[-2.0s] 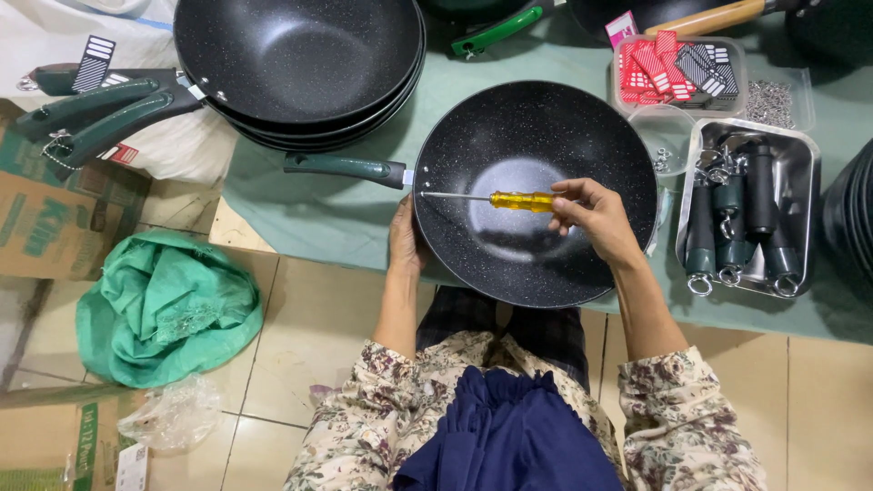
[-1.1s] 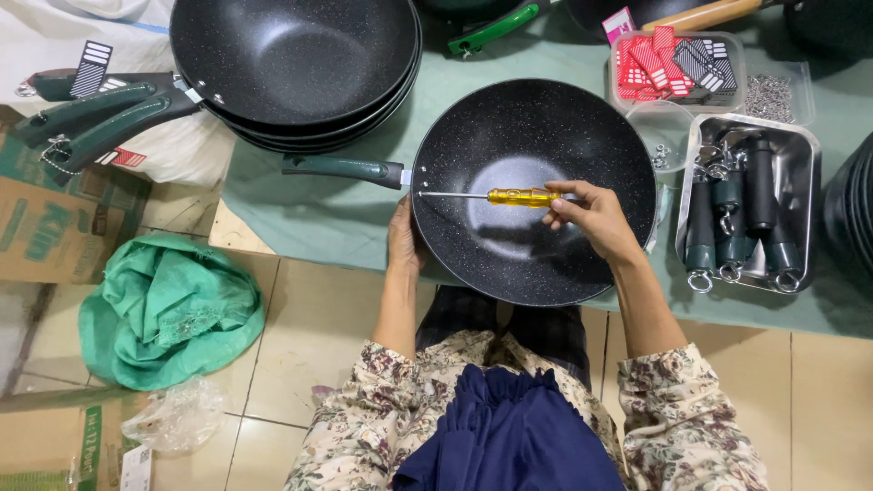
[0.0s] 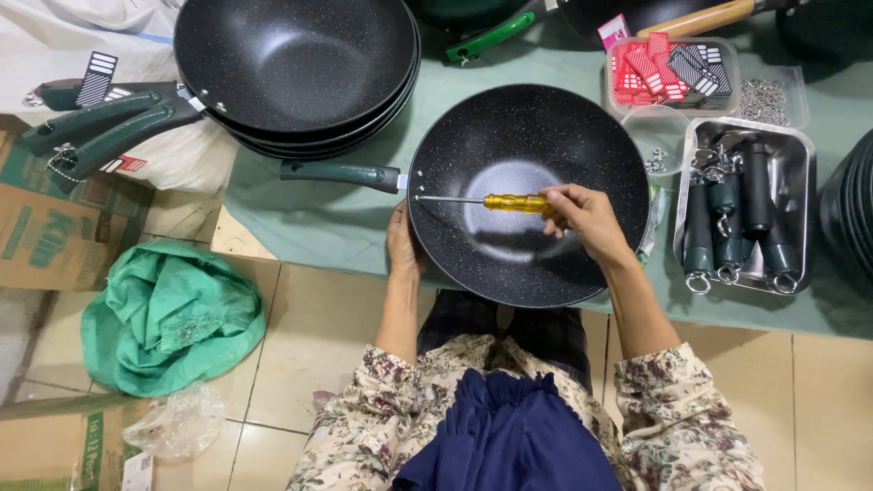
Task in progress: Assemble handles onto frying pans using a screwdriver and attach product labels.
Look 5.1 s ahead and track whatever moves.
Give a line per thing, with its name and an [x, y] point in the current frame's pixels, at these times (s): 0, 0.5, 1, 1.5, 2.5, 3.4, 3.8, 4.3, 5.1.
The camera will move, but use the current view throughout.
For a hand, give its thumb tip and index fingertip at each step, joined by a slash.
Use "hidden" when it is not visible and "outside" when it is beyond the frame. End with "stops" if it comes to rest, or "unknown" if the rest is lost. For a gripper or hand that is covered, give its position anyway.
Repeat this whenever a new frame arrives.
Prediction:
black speckled frying pan with dark green handle: [528, 196] [527, 197] [526, 197] [526, 197] [526, 197] [526, 200] [541, 207] [556, 209] [531, 233]
yellow-handled screwdriver: [494, 202] [493, 201] [507, 200] [655, 268] [665, 249] stops
left hand: [409, 203]/[413, 204] [411, 204]/[413, 203] [387, 222]/[384, 215] [646, 313]/[659, 280] [669, 303]/[671, 275] [529, 332]/[530, 323] [550, 336]/[531, 312] [475, 300]/[467, 294] [431, 219]/[423, 205]
right hand: [548, 197]/[541, 193] [548, 207]/[543, 191] [560, 209]/[558, 192] [687, 328]/[702, 310] [655, 294]/[660, 282] [621, 244]/[619, 241] [600, 296]/[612, 271] [611, 300]/[598, 313] [632, 279]/[634, 256]

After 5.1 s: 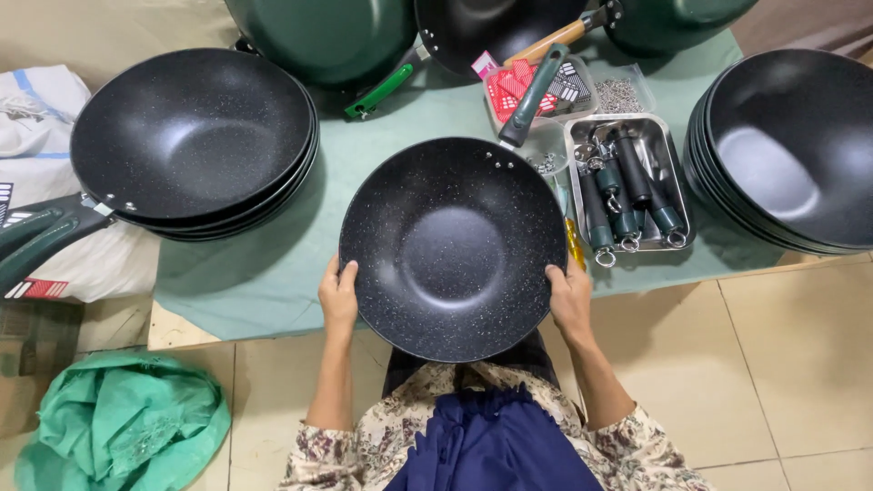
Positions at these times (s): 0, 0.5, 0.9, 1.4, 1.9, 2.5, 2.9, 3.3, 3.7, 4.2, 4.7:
black speckled frying pan with dark green handle: [453, 250] [432, 218] [415, 197] [403, 197] stops
black-and-white striped label tag: hidden hidden hidden hidden hidden hidden hidden hidden [549, 83] [584, 60] [560, 41]
small metal ball chain: hidden hidden hidden hidden hidden hidden hidden [620, 78] [627, 65] [641, 71] [657, 115]
left hand: [355, 260]/[347, 249] [394, 288]/[355, 275] [340, 229]/[327, 215] [319, 207]/[311, 199] [410, 123]/[411, 114] [577, 109]/[580, 108] [578, 100]/[583, 95] [556, 95]/[561, 93] [558, 98]/[559, 97] [577, 64]/[578, 68] [562, 47]/[554, 47]
right hand: [545, 266]/[543, 247] [498, 280]/[516, 256] [484, 283]/[495, 258] [507, 285]/[497, 272] [619, 174]/[605, 164] [619, 106]/[619, 103] [606, 113]/[608, 108] [622, 78]/[621, 79] [639, 47]/[637, 49] [650, 58]/[650, 56] [668, 98]/[662, 97]

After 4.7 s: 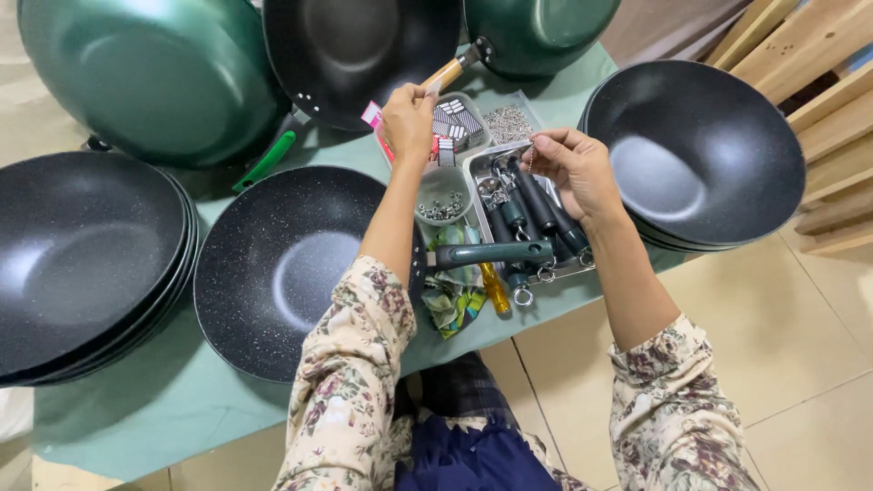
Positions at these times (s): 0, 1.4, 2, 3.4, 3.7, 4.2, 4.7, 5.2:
black-and-white striped label tag: [432, 89] [397, 421] [405, 419] [408, 424] [409, 427] [415, 432] [431, 437] [440, 398]
small metal ball chain: [531, 155] hidden hidden hidden hidden hidden hidden [441, 393]
left hand: [436, 95]/[429, 95] [393, 412]/[390, 400] [404, 410]/[398, 398] [422, 423]/[417, 400] [421, 428]/[417, 408] [409, 442]/[413, 418] [426, 410]/[424, 400] [434, 387]/[434, 386]
right hand: [536, 139]/[532, 137] [410, 399]/[394, 394] [410, 422]/[397, 410] [415, 410]/[406, 401] [418, 409]/[412, 396] [423, 408]/[424, 399] [423, 409]/[420, 404] [442, 396]/[434, 378]

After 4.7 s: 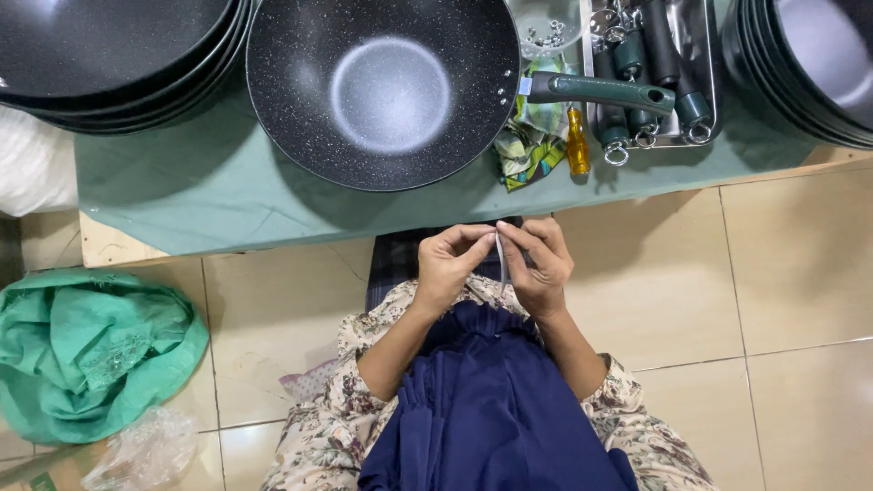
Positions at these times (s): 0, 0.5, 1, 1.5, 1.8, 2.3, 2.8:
black-and-white striped label tag: [501, 262] [517, 227] [580, 183] [614, 131] [601, 152] [583, 203] [570, 223]
small metal ball chain: hidden [520, 223] [592, 164] [623, 134] [611, 161] [593, 214] [582, 219]
left hand: [497, 238]/[496, 229] [513, 216]/[514, 213] [574, 168]/[576, 165] [612, 106]/[609, 102] [603, 143]/[599, 139] [567, 196]/[568, 194] [575, 221]/[576, 219]
right hand: [502, 230]/[503, 222] [522, 224]/[516, 205] [602, 164]/[600, 156] [633, 141]/[634, 131] [611, 179]/[611, 174] [601, 221]/[603, 215] [613, 218]/[618, 206]

